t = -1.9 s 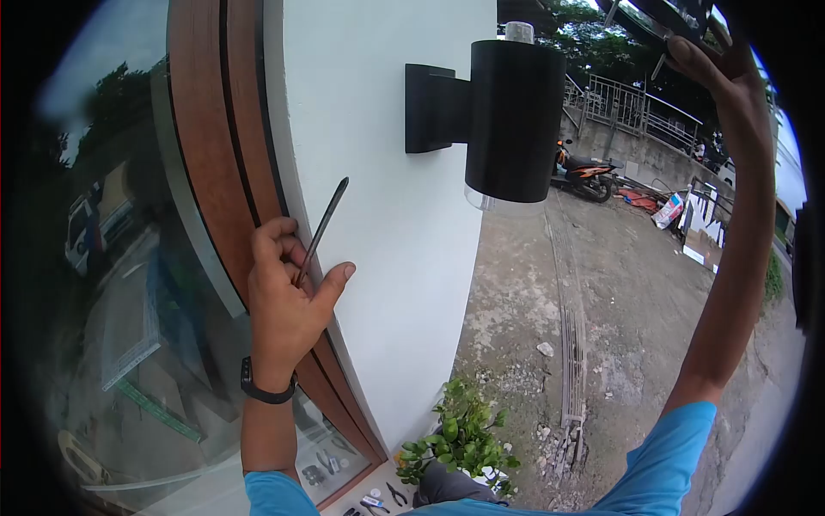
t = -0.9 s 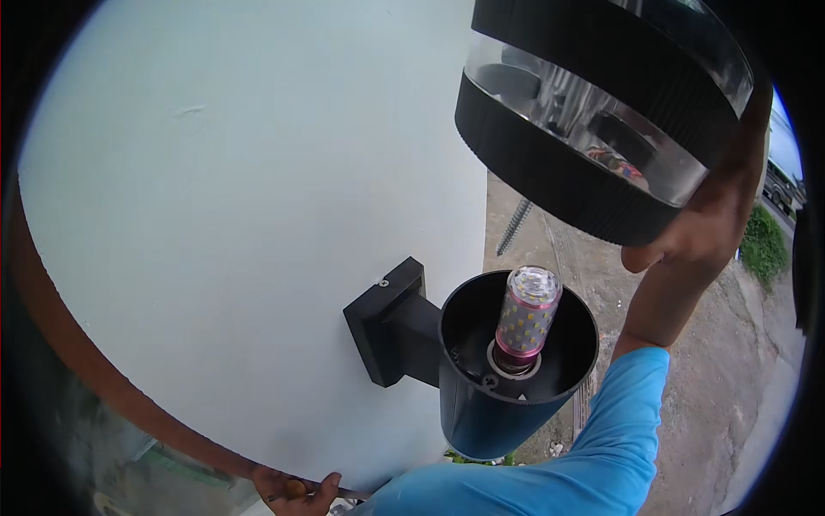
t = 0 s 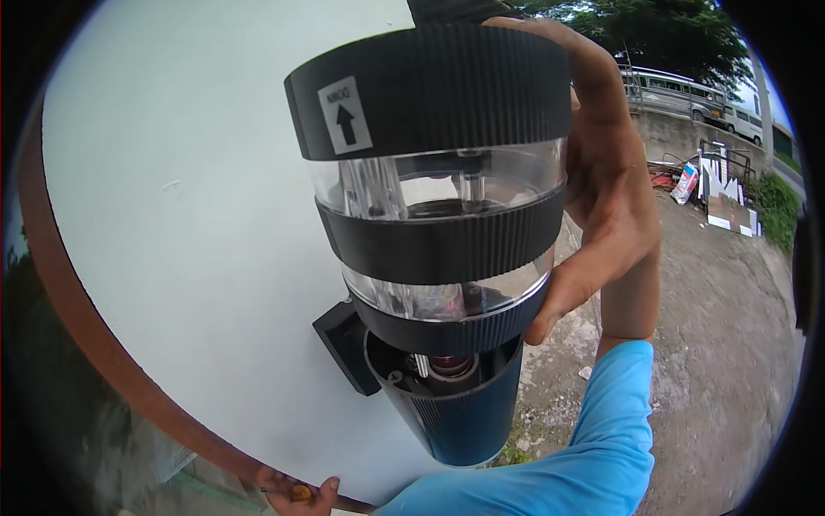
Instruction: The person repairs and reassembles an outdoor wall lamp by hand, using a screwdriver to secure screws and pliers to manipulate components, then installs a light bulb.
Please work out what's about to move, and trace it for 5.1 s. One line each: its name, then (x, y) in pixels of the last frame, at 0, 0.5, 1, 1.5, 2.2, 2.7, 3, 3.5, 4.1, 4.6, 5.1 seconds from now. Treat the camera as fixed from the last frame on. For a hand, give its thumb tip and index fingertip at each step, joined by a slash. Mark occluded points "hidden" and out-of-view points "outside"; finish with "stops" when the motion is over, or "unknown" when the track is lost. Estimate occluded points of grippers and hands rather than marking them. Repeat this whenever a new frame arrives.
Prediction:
yellow-handled screwdriver: (298, 491) (299, 492) (295, 495) (298, 493) (297, 494) (292, 497) outside outside outside hidden hidden
black-and-clear ringed lamp shade with arrow sticker: (436, 200) (423, 219) (421, 238) (423, 220) (416, 255) (403, 281) (413, 295) (439, 263) (417, 276) stops
left hand: (326, 484)/(266, 458) (328, 485)/(268, 458) (329, 485)/(274, 461) (329, 483)/(277, 462) (329, 484)/(278, 461) (329, 488)/(276, 466) outside/(269, 501) outside outside unknown
right hand: (529, 295)/(497, 29) (516, 322)/(478, 38) (507, 373)/(496, 2) (488, 357)/(474, 38) (488, 383)/(476, 48) (488, 388)/(429, 83) (521, 410)/(481, 92) (501, 369)/(486, 103) (483, 400)/(471, 99) unknown

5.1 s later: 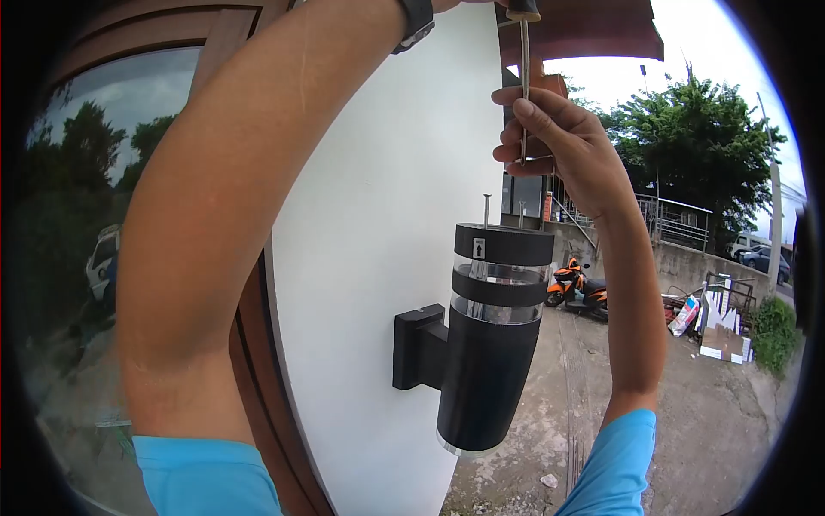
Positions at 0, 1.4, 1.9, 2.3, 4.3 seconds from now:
yellow-handled screwdriver: hidden (521, 70) (513, 49) (504, 30) hidden

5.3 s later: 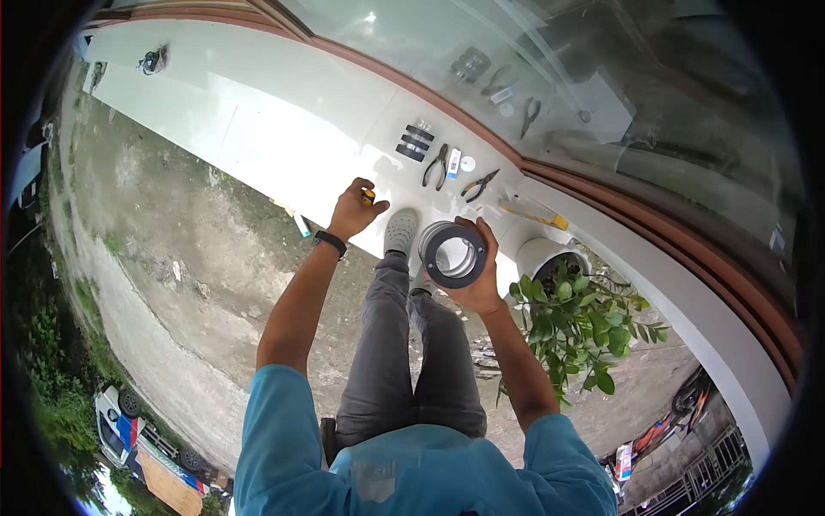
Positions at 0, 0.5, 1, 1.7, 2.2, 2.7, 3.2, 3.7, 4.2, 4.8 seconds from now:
yellow-handled screwdriver: (367, 196) (376, 131) (372, 141) (346, 168) (343, 188) (346, 192) (362, 191) (377, 185) (388, 182) (418, 185)
black-and-clear ringed lamp shade with arrow sticker: (452, 254) (461, 196) (462, 164) (425, 133) (421, 129) (424, 130) (429, 153) stops
black-and-clear ringed lamp shade with glass top: (415, 142) (415, 142) (422, 143) (368, 156) (364, 158) (367, 157) (399, 151) (435, 140) (434, 136) (461, 152)
left hand: (384, 205)/(370, 187) (403, 156)/(433, 124) (411, 159)/(427, 124) (371, 175)/(350, 143) (366, 174)/(347, 147) (365, 169)/(351, 146) (394, 156)/(387, 156) (407, 166)/(407, 146) (418, 167)/(413, 141) (441, 195)/(434, 159)
right hand: (429, 278)/(481, 218) (447, 210)/(479, 177) (448, 180)/(480, 149) (415, 150)/(434, 127) (411, 143)/(436, 126) (419, 138)/(455, 119) (407, 174)/(406, 136) (458, 148)/(438, 132) (467, 144)/(442, 129) (498, 165)/(471, 131)

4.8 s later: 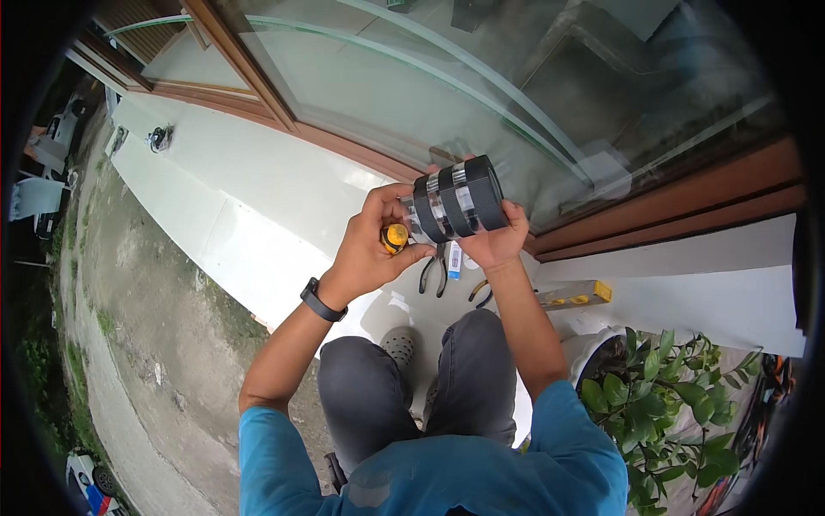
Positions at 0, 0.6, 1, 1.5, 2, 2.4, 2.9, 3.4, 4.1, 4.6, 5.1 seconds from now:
yellow-handled screwdriver: (394, 237) (433, 219) hidden hidden hidden hidden hidden hidden hidden hidden hidden
black-and-clear ringed lamp shade with glass top: (455, 201) (530, 177) hidden hidden hidden hidden hidden hidden hidden hidden hidden
left hand: (433, 253)/(413, 192) (501, 253)/(460, 137) unknown
right hand: (508, 194)/(463, 161) (588, 167)/(558, 122) unknown

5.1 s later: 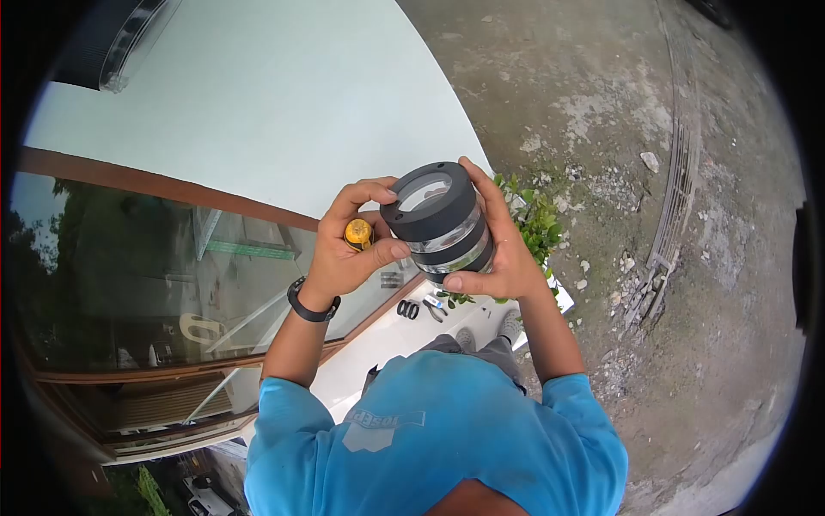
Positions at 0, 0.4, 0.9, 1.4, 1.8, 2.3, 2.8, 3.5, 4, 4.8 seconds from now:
yellow-handled screwdriver: (360, 233) (351, 234) (350, 292) (382, 309) (371, 319) (366, 313) (336, 301) (156, 214) (84, 282) hidden
black-and-clear ringed lamp shade with glass top: (440, 221) (484, 198) (486, 211) (515, 194) (525, 186) (522, 197) (472, 169) hidden hidden hidden
left hand: (406, 249)/(390, 197) (392, 237)/(377, 196) (358, 281)/(362, 233) (407, 317)/(401, 263) (390, 334)/(389, 264) (378, 333)/(390, 259) (356, 338)/(378, 237) (157, 224)/(163, 151) (89, 299)/(86, 267) unknown
right hand: (446, 282)/(464, 162) (434, 270)/(448, 148) (436, 277)/(454, 217) (396, 281)/(483, 176) (382, 291)/(477, 177) (362, 323)/(461, 188) (352, 352)/(455, 140) unknown

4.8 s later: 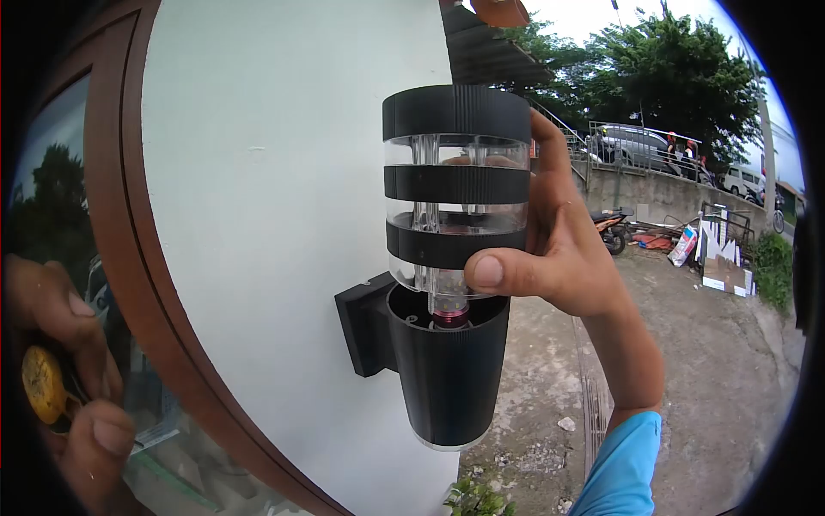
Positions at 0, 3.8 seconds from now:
black-and-clear ringed lamp shade with glass top: (455, 191) (439, 195)

